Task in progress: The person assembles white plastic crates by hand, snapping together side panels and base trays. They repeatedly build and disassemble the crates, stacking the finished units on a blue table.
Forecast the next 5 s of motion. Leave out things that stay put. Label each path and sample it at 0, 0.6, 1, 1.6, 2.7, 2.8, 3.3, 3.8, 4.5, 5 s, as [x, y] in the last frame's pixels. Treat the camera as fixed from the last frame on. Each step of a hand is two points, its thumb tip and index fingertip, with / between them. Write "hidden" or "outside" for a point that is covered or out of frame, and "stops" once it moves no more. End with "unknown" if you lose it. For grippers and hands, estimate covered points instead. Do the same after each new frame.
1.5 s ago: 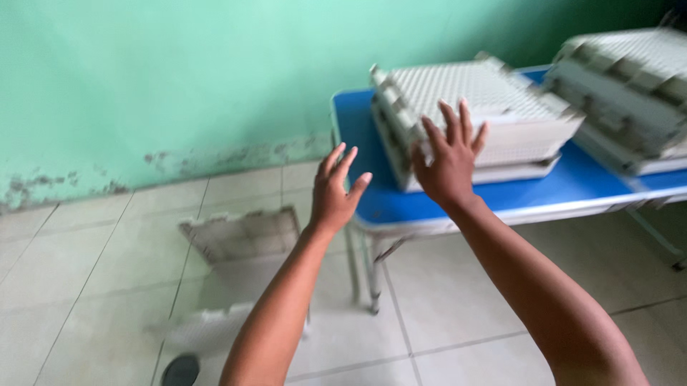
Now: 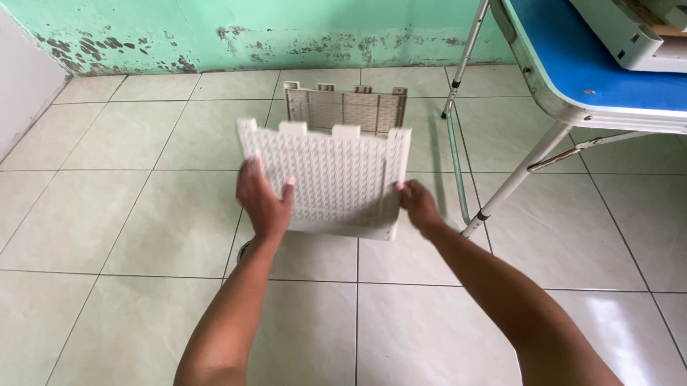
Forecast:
white woven side panel with tabs: [324, 177] [341, 159] [320, 143] [319, 137] [317, 138] [318, 135] [305, 125] stops
white crate base tray: [338, 229] [342, 226] [330, 210] [330, 206] [332, 208] [334, 206] [358, 176] [363, 175] stops
white woven side panel with tabs: [346, 109] hidden hidden hidden hidden hidden hidden hidden [255, 172] [254, 170]
left hand: [292, 180]/[256, 159] [283, 191]/[267, 194] [260, 178]/[247, 190] [258, 174]/[246, 186] [255, 176]/[249, 191] [251, 178]/[251, 193] [264, 175]/[266, 183] [272, 177]/[273, 185] [294, 180]/[290, 177] [294, 178]/[290, 174]
right hand: [399, 185]/[395, 191] [424, 161]/[420, 172] [402, 202]/[399, 168] [401, 199]/[397, 164] [403, 178]/[409, 159] [405, 174]/[409, 155] [309, 206]/[323, 172] [284, 209]/[338, 172] [308, 203]/[360, 186] [305, 201]/[359, 188]

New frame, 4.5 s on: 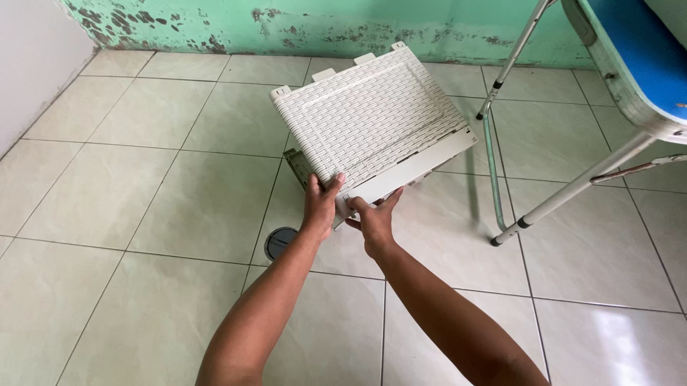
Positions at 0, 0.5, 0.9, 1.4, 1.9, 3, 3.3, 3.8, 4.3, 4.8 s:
white woven side panel with tabs: [370, 118] [367, 117] [367, 115] [364, 118] [360, 118] [364, 118] [372, 121] [375, 121] [390, 130] [392, 133]
white crate base tray: [406, 173] [405, 171] [405, 170] [405, 170] [398, 174] [405, 172] [408, 177] [408, 179] [408, 204] [407, 208]
left hand: [340, 176]/[332, 172] [340, 174]/[332, 169] [335, 173]/[325, 166] [327, 170]/[322, 171] [323, 167]/[319, 166] [327, 167]/[320, 163] [326, 167]/[319, 162] [327, 162]/[320, 157] [331, 174]/[329, 179] [332, 178]/[328, 181]
right hand: [353, 200]/[404, 188] [348, 199]/[401, 189] [348, 197]/[399, 188] [343, 198]/[396, 193] [377, 194]/[376, 186] [357, 188]/[373, 183] [356, 193]/[370, 193] [358, 197]/[375, 194] [358, 221]/[382, 212] [355, 226]/[383, 216]

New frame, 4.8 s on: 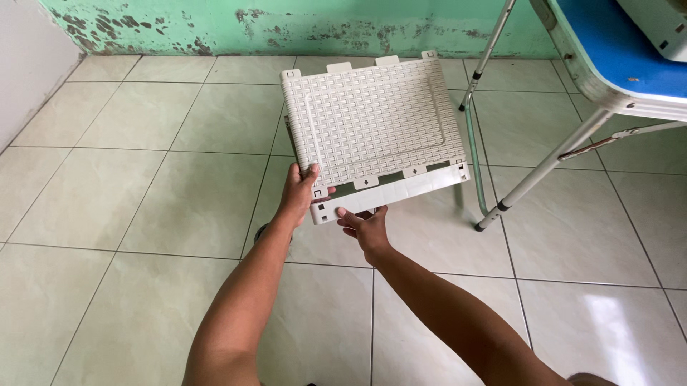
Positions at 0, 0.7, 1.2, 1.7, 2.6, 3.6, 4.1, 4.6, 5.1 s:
white woven side panel with tabs: [372, 120] [366, 117] [341, 120] [334, 118] [338, 124] [362, 125] [378, 60] [407, 45] outside
white crate base tray: [391, 193] [390, 181] [373, 186] [368, 182] [369, 184] [373, 204] [385, 187] stops
left hand: [316, 165]/[314, 169] [315, 154]/[310, 161] [300, 155]/[301, 162] [295, 155]/[295, 163] [301, 158]/[295, 171] [300, 148]/[300, 153] [295, 115]/[285, 107] [308, 89]/[310, 79] outside
right hand: [341, 210]/[368, 201] [366, 184]/[367, 189] [367, 171]/[367, 181] [376, 155]/[386, 163] [421, 136]/[437, 132] [450, 143]/[441, 149] [490, 86]/[481, 86] [485, 84]/[473, 75] outside

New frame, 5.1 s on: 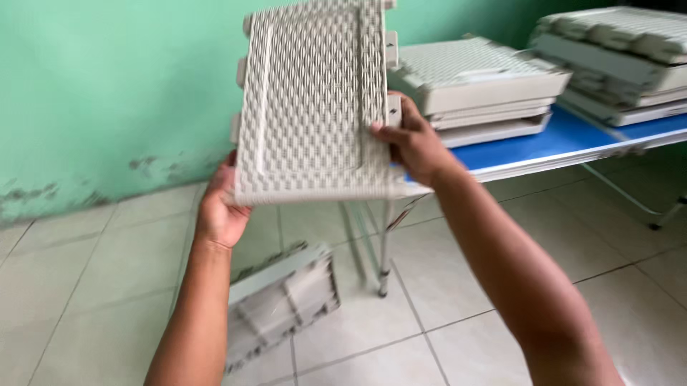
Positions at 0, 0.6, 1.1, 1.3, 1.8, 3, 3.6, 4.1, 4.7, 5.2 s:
white woven side panel with tabs: [313, 99] [454, 47] [453, 60] [457, 57] hidden hidden hidden hidden hidden hidden
white crate base tray: [279, 306] [279, 306] [279, 306] [279, 306] [279, 306] [264, 318] [257, 298] [253, 296] [224, 307] [224, 300]
white woven side panel with tabs: [268, 263] [268, 263] [268, 263] [268, 263] [268, 263] [256, 277] [230, 257] [217, 249] [198, 236] [217, 228]
left hand: [224, 169]/[242, 149] [429, 74]/[419, 79] [429, 83]/[426, 78] [437, 84]/[426, 69] [262, 229]/[247, 213] [212, 322]/[224, 327] [198, 299]/[199, 296] [196, 295]/[186, 283] [219, 291]/[196, 283] [173, 293]/[178, 293]
right hand: [374, 121]/[382, 91] [520, 55]/[523, 50] [523, 74]/[530, 57] [519, 74]/[535, 49] [325, 177]/[316, 167] [309, 264]/[308, 258] [312, 258]/[309, 252] [294, 279]/[298, 273] [272, 287]/[288, 299] [286, 299]/[288, 313]

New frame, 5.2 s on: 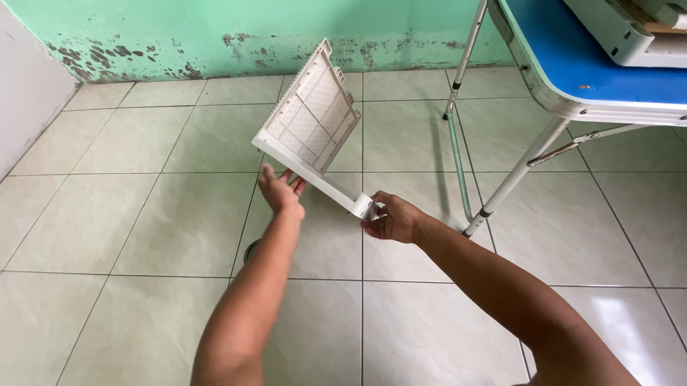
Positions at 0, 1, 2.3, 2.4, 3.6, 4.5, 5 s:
white crate base tray: [320, 180] [330, 157] [349, 184] [347, 184] [351, 214] [347, 221] [344, 221]
white woven side panel with tabs: [311, 110] [261, 90] [305, 91] [300, 92] [339, 138] [337, 145] [337, 145]
left hand: [265, 165]/[265, 169] [246, 169]/[267, 165] [281, 143]/[292, 148] [290, 141]/[299, 146] [290, 172]/[258, 165] [281, 172]/[263, 184] [278, 172]/[262, 184]
right hand: [375, 199]/[370, 214] [400, 198]/[402, 168] [416, 184]/[405, 187] [410, 181]/[407, 188] [421, 182]/[416, 150] [421, 179]/[417, 162] [423, 182]/[419, 165]

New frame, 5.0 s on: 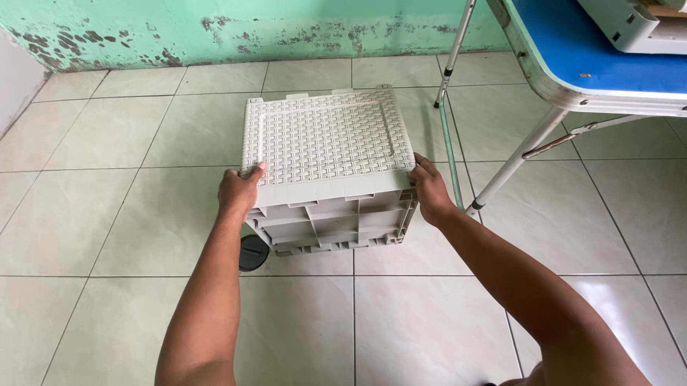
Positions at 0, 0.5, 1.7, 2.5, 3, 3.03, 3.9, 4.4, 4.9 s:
white crate base tray: [333, 217] [333, 217] [315, 226] [311, 224] [304, 224] [304, 224] [335, 219] [334, 207] [346, 198]
white woven side panel with tabs: [325, 136] [326, 136] [316, 149] [315, 143] [310, 146] [310, 146] [331, 144] [328, 129] [332, 121]
left hand: [264, 165]/[248, 178] [265, 166]/[248, 178] [400, 166]/[408, 156] [423, 161]/[412, 161] [423, 156]/[411, 161] [423, 157]/[411, 161] [286, 150]/[261, 137] [251, 163]/[257, 171] [269, 169]/[274, 173]
right hand: [414, 174]/[410, 157] [413, 170]/[411, 157] [406, 179]/[405, 162] [407, 183]/[406, 173] [403, 181]/[400, 171] [403, 181]/[400, 172] [414, 174]/[410, 166] [414, 155]/[418, 146] [319, 200]/[313, 166]

